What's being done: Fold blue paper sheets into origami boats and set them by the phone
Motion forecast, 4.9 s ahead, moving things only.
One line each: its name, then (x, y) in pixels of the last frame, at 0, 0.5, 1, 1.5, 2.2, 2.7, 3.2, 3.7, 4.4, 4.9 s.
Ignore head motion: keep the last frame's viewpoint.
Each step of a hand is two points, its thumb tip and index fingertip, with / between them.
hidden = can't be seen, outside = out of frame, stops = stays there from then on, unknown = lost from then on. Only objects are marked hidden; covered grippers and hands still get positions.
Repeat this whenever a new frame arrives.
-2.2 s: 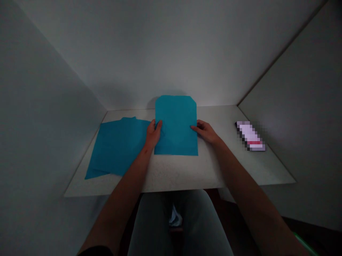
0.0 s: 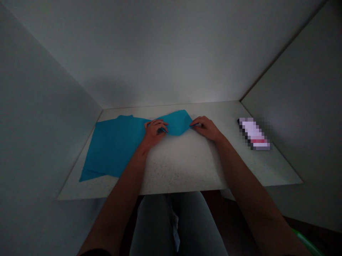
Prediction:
blue paper sheet: (175, 123) (179, 130) (178, 129) (186, 139) (182, 132) (183, 130) (181, 131) (179, 126) (179, 120) (179, 118)
left hand: (164, 132)/(168, 132) (171, 134)/(171, 126) (176, 139)/(176, 131) (169, 135)/(178, 135) (177, 148)/(177, 132) (171, 133)/(173, 132) (169, 132)/(165, 127) (165, 126)/(162, 127) (161, 118)/(154, 119) (161, 117)/(158, 118)
right hand: (191, 127)/(190, 126) (185, 131)/(184, 122) (183, 135)/(184, 133) (184, 138)/(180, 134) (184, 128)/(190, 126) (188, 127)/(190, 127) (191, 127)/(195, 125) (193, 121)/(197, 121) (196, 117)/(198, 116) unknown

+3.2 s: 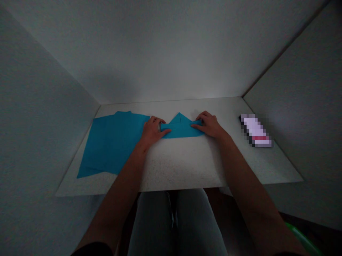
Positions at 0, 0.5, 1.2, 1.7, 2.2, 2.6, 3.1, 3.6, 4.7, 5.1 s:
blue paper sheet: (181, 128) (179, 123) (179, 116) (179, 114) (179, 112) (181, 118) (179, 115) (179, 121) (177, 111) (179, 112)
left hand: (169, 129)/(165, 123) (164, 122)/(162, 124) (160, 114)/(153, 115) (160, 113)/(157, 114) (163, 116)/(160, 113) (161, 117)/(162, 115) (163, 117)/(159, 114) (159, 118)/(160, 116) (166, 118)/(162, 116) (164, 118)/(162, 115)
right hand: (191, 124)/(195, 122) (193, 118)/(197, 118) (196, 113)/(199, 113) unknown

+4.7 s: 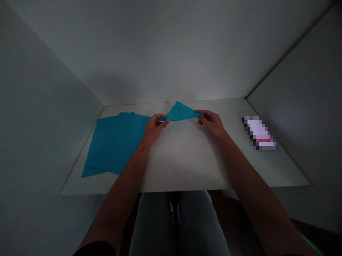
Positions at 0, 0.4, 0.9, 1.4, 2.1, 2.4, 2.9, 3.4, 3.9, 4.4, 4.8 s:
blue paper sheet: (180, 112) (182, 113) (182, 114) (184, 119) (181, 127) (179, 129) (180, 132) (183, 129) (183, 125) stops
left hand: (169, 119)/(165, 117) (167, 119)/(165, 116) (167, 120)/(167, 119) (167, 121)/(165, 123) (179, 133)/(171, 135) (174, 133)/(174, 125) (172, 128)/(170, 127) (173, 127)/(170, 127) (172, 124)/(170, 123) (175, 127)/(174, 123) (179, 136)/(178, 130)
right hand: (196, 117)/(195, 112) (195, 117)/(195, 112) (196, 117)/(195, 112) (195, 118)/(197, 115) (188, 124)/(185, 122) (184, 134)/(181, 132) (187, 129)/(188, 126) (189, 124)/(190, 122) (190, 121)/(190, 119) (189, 123)/(189, 120) (186, 125)/(188, 116)

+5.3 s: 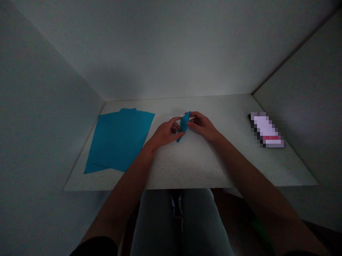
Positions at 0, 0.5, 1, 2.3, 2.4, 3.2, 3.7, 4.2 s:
blue paper sheet: (184, 124) (185, 122) (183, 124) (183, 124) (183, 124) (182, 118) (179, 116) (177, 117)
left hand: (183, 134)/(183, 119) (182, 131)/(182, 118) (180, 131)/(182, 120) (178, 119)/(178, 121) (177, 118)/(177, 121) (175, 117)/(172, 119) (156, 107)/(162, 112) (153, 107)/(161, 111)
right hand: (186, 124)/(185, 116) (187, 123)/(186, 113) (184, 127)/(185, 114) (187, 120)/(187, 121) (188, 120)/(188, 121) (189, 120)/(195, 113) (199, 110)/(195, 119) (191, 124)/(189, 124)

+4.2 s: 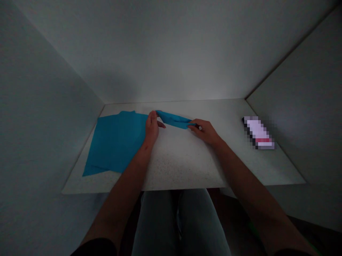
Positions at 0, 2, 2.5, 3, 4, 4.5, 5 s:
blue paper sheet: (175, 120) (242, 109) stops
blue paper sheet: (118, 141) (110, 95) (189, 125) (179, 120) (185, 129) (180, 126) (178, 126)
left hand: (153, 110)/(160, 114) (175, 124)/(177, 126) (166, 115)/(171, 118) (165, 117)/(165, 115) (162, 118)/(165, 120) (167, 121)/(162, 114) (165, 120)/(161, 117)
right hand: (189, 127)/(187, 127) (147, 83)/(152, 75) (209, 98)/(214, 89) (195, 121)/(191, 117) (201, 113)/(198, 116) (195, 119)/(192, 111) (190, 122)/(193, 118)

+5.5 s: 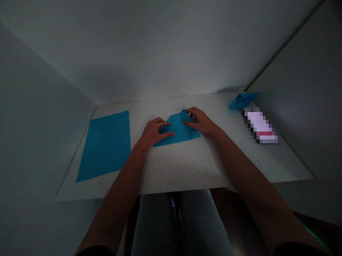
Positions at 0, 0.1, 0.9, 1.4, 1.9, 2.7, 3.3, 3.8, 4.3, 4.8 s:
blue paper sheet: (177, 129) (177, 129) (180, 125) (183, 117) (176, 122) (175, 123) (175, 123) (175, 142) (179, 134) (179, 126)
left hand: (174, 134)/(172, 125) (173, 132)/(172, 126) (175, 136)/(170, 115) (169, 122)/(169, 117) (166, 127)/(168, 123) (168, 127)/(165, 118) (172, 132)/(173, 126) (167, 129)/(176, 129) (176, 143)/(176, 130) (172, 138)/(175, 126)
right hand: (183, 123)/(182, 113) (184, 121)/(184, 113) (187, 112)/(188, 105) (197, 103)/(198, 100) (191, 125)/(192, 122) (185, 125)/(182, 116) (181, 127)/(179, 118) (181, 130)/(176, 125) (185, 123)/(180, 122) (186, 125)/(184, 120)

